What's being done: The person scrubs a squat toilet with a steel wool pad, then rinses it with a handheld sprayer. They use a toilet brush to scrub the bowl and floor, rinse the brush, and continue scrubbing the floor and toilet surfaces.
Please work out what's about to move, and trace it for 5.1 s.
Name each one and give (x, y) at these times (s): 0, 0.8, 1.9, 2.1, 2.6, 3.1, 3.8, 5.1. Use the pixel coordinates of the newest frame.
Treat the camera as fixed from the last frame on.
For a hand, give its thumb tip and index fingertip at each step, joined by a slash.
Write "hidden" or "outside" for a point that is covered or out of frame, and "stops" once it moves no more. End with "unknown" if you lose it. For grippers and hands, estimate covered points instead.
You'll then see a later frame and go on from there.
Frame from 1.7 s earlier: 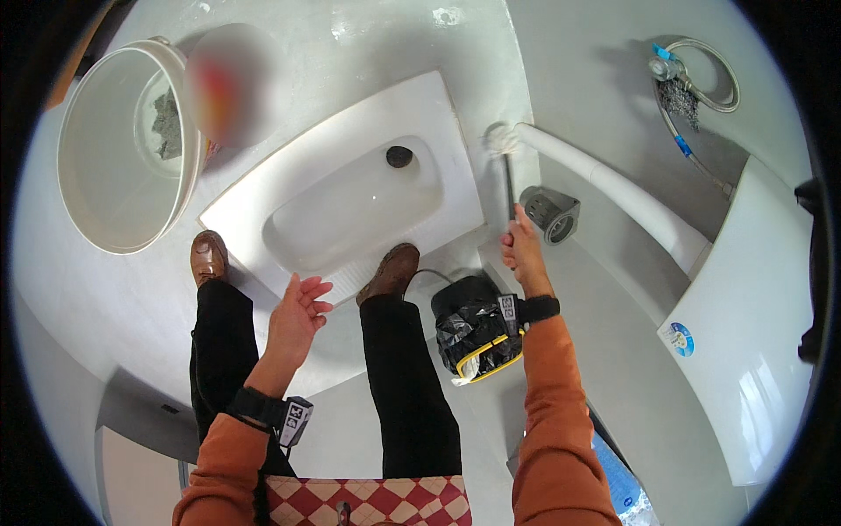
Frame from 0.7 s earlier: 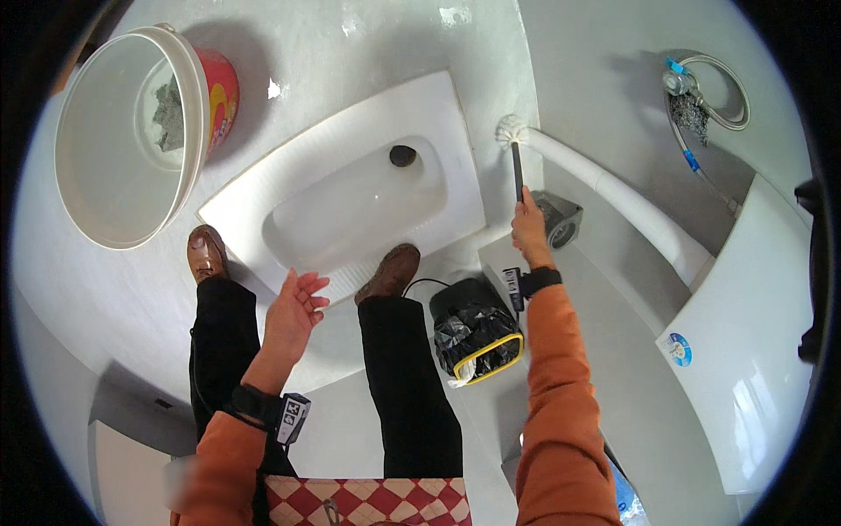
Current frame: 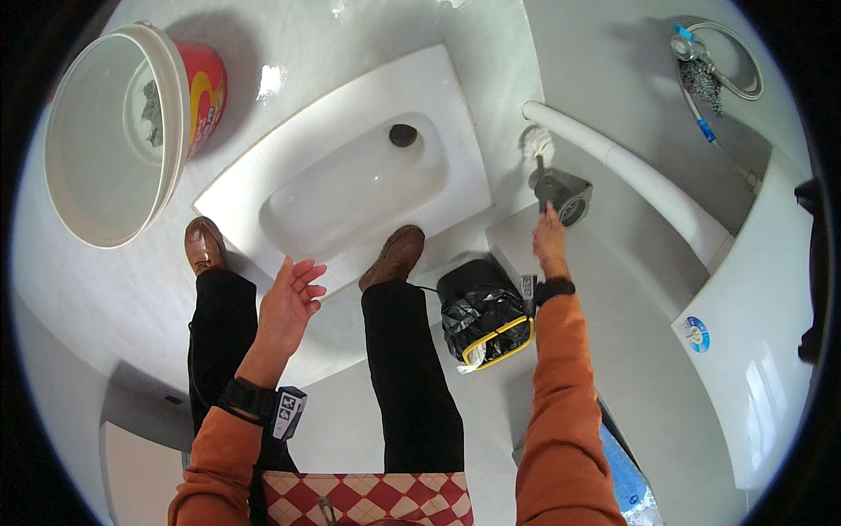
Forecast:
toilet brush with dark handle: (541, 178) (485, 163) (508, 143) (551, 117) (539, 148) (533, 184) (534, 157) (546, 188)
right hand: (542, 210)/(546, 198) (476, 197)/(486, 180) (507, 193)/(518, 169) (550, 149)/(556, 138) (530, 182)/(532, 170) (522, 227)/(527, 213) (537, 203)/(545, 185) (546, 223)/(548, 208)

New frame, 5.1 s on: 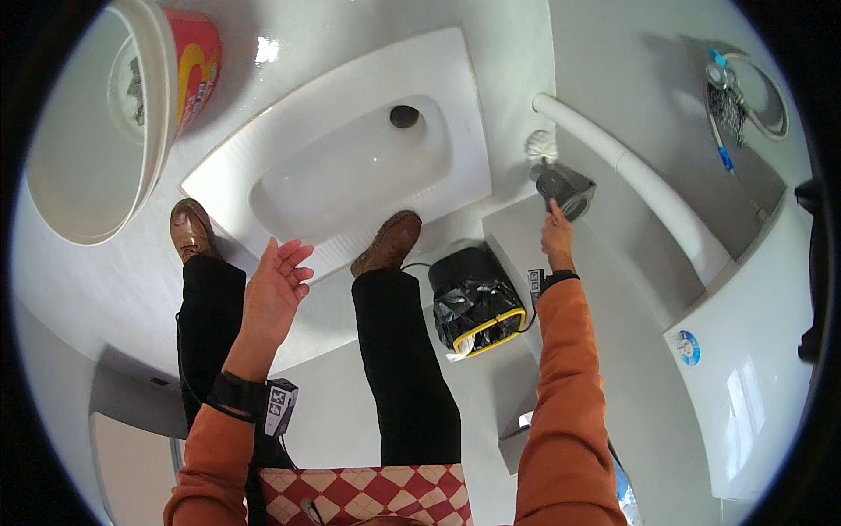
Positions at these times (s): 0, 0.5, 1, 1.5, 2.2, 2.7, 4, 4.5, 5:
toilet brush with dark handle: (548, 181) (488, 161) (478, 173) (524, 135) (532, 153) (538, 130) (374, 123) (352, 141) (489, 186)
left hand: (275, 242)/(300, 246) (282, 241)/(308, 247) (276, 244)/(304, 248) (272, 245)/(300, 252) (287, 243)/(313, 250) (283, 238)/(309, 244) (250, 252)/(281, 256) (258, 266)/(282, 270) (284, 266)/(308, 271)
right hand: (545, 217)/(549, 202) (490, 185)/(503, 166) (466, 215)/(479, 195) (514, 174)/(520, 161) (533, 192)/(542, 172) (536, 167)/(546, 144) (393, 182)/(400, 147) (377, 194)/(383, 162) (489, 226)/(500, 204)

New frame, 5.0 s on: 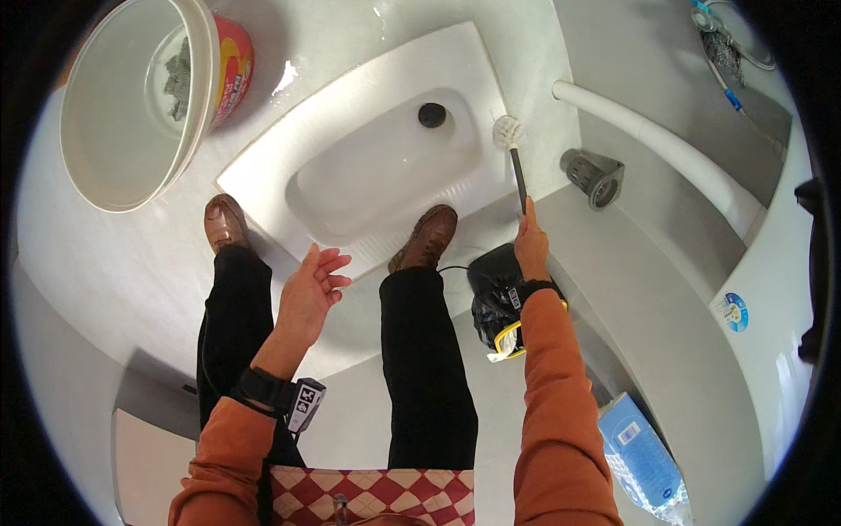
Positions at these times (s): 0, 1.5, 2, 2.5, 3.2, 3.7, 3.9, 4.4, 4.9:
toilet brush with dark handle: (518, 174) (517, 234) (449, 281) (417, 298) (442, 285) (387, 272) (369, 273) (393, 324) (396, 342)
white bucket with red label: (154, 99) (154, 99) (154, 99) (154, 99) (154, 99) (154, 99) (154, 99) (193, 99) (208, 141)
left hand: (313, 245)/(339, 254) (281, 263)/(308, 272) (334, 281)/(354, 291) (355, 303)/(366, 313) (323, 285)/(337, 296) (176, 191)/(194, 194) (154, 158)/(168, 161) (164, 164)/(171, 161) (159, 187)/(162, 190)
right hand: (521, 215)/(530, 191) (515, 255)/(523, 246) (448, 309)/(460, 293) (418, 331)/(427, 311) (417, 308)/(433, 296) (378, 302)/(390, 289) (371, 314)/(384, 298) (394, 352)/(403, 338) (389, 364)/(399, 350)

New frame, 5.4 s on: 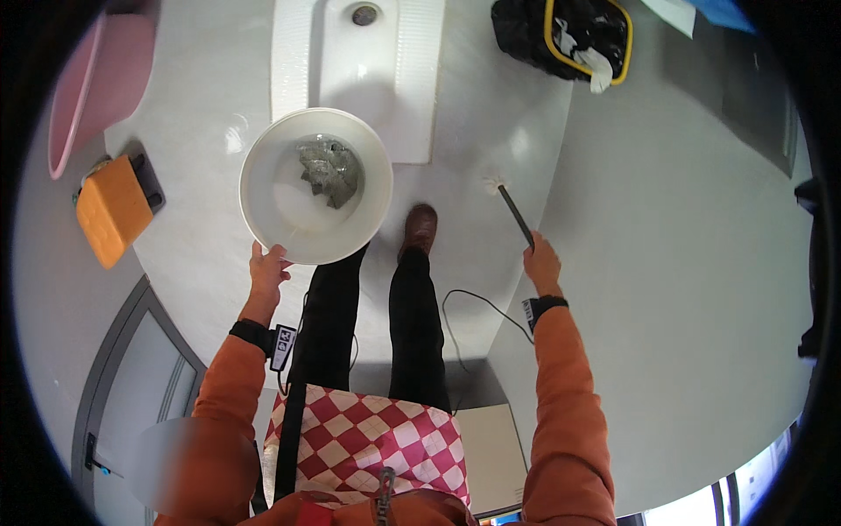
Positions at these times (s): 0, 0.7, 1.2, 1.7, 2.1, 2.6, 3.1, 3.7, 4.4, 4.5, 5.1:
toilet brush with dark handle: (516, 217) (529, 178) (530, 188) stops
white bucket with red label: (317, 185) (378, 211) (373, 215) (413, 217) stops
gray cleaning cloth: (330, 171) (330, 171) (330, 171) (399, 211) (411, 206) (405, 212) (409, 218) (419, 204) (411, 235) (407, 237) (425, 233)
left hand: (282, 249)/(276, 239) (331, 255)/(328, 240) (313, 226)/(312, 201) (400, 245)/(401, 237) (400, 207)/(391, 210) (395, 203)/(405, 211) (410, 214)/(404, 215) (404, 222)/(400, 220) (388, 240)/(394, 238) (391, 241)/(396, 240) (410, 234)/(414, 201)
right hand: (531, 248)/(534, 234) (540, 220)/(544, 202) (496, 212)/(499, 196) (411, 201)/(411, 190) (426, 211)/(428, 201) (404, 220)/(417, 210) (421, 199)/(423, 205) (432, 220)/(430, 213) (443, 231)/(441, 223) (426, 218)/(423, 213) (429, 259)/(405, 247)

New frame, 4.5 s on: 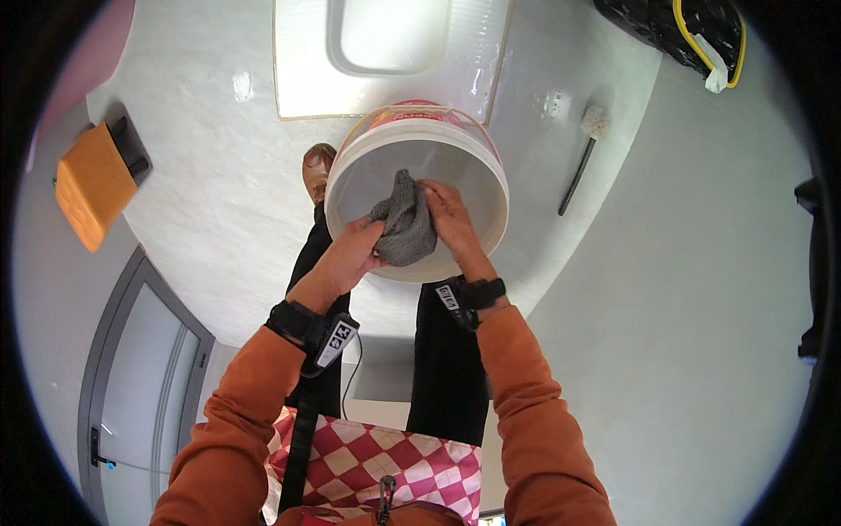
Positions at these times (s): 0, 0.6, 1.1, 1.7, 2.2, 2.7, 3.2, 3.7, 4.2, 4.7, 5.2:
white bucket with red label: (417, 191) (417, 191) (417, 191) (417, 191) (417, 191) (411, 190) (438, 182) (541, 209) (578, 168) (598, 157) (534, 193)
gray cleaning cloth: (405, 221) (424, 234) (408, 227) (415, 245) (417, 216) (307, 204) (313, 176) (205, 182) (199, 188) (203, 195) (204, 207)
left hand: (384, 223)/(392, 218) (403, 231)/(412, 172) (435, 203)/(428, 191) (405, 235)/(428, 216) (403, 223)/(399, 210) (333, 209)/(320, 186) (341, 188)/(338, 170) (258, 191)/(254, 178) (254, 197)/(249, 183) (259, 204)/(253, 188) (257, 218)/(252, 204)
right hand: (433, 190)/(429, 181) (433, 265)/(399, 241) (400, 229)/(394, 223) (406, 276)/(397, 250) (413, 231)/(422, 207) (466, 244)/(489, 223) (488, 247)/(500, 235) (559, 205)/(569, 209) (604, 126)/(609, 136) (622, 121)/(639, 125) (575, 156)/(580, 168)

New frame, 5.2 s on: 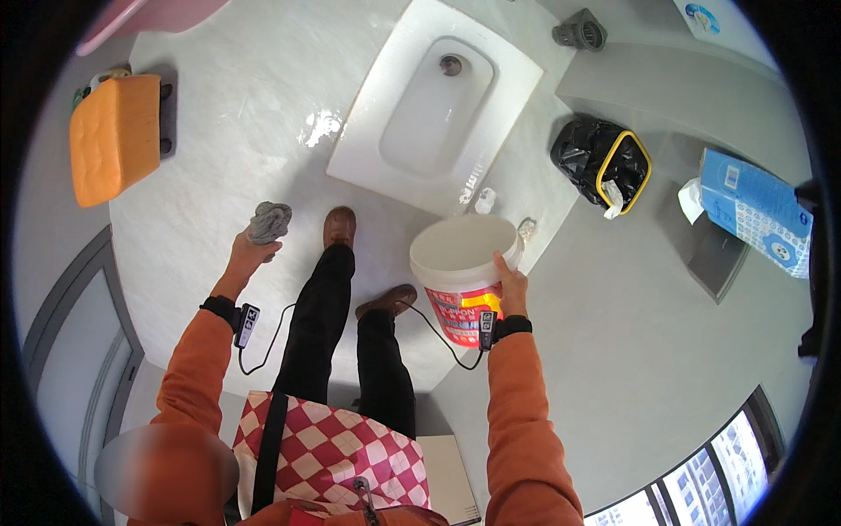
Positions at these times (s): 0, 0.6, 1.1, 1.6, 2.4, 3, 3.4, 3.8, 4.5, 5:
white bucket with red label: (467, 276) (416, 210) (379, 255) (413, 276) (381, 312) (327, 270) (244, 284) (273, 297) (492, 257) (558, 244)
gray cleaning cloth: (269, 222) (279, 224) (388, 325) outside stops
left hand: (280, 246)/(276, 233) (304, 242)/(296, 231) (353, 298)/(347, 252) (349, 304)/(333, 281) (310, 319)/(309, 293) (226, 308)/(220, 301) (137, 356)/(140, 343) (166, 370)/(167, 358) (455, 264)/(438, 257) (526, 248)/(517, 246)
right hand: (497, 256)/(500, 264) (444, 263)/(448, 267) (422, 309)/(429, 302) (438, 341)/(438, 328) (502, 487)/(512, 481) outside outside/(535, 521) outside outside/(514, 523) outside

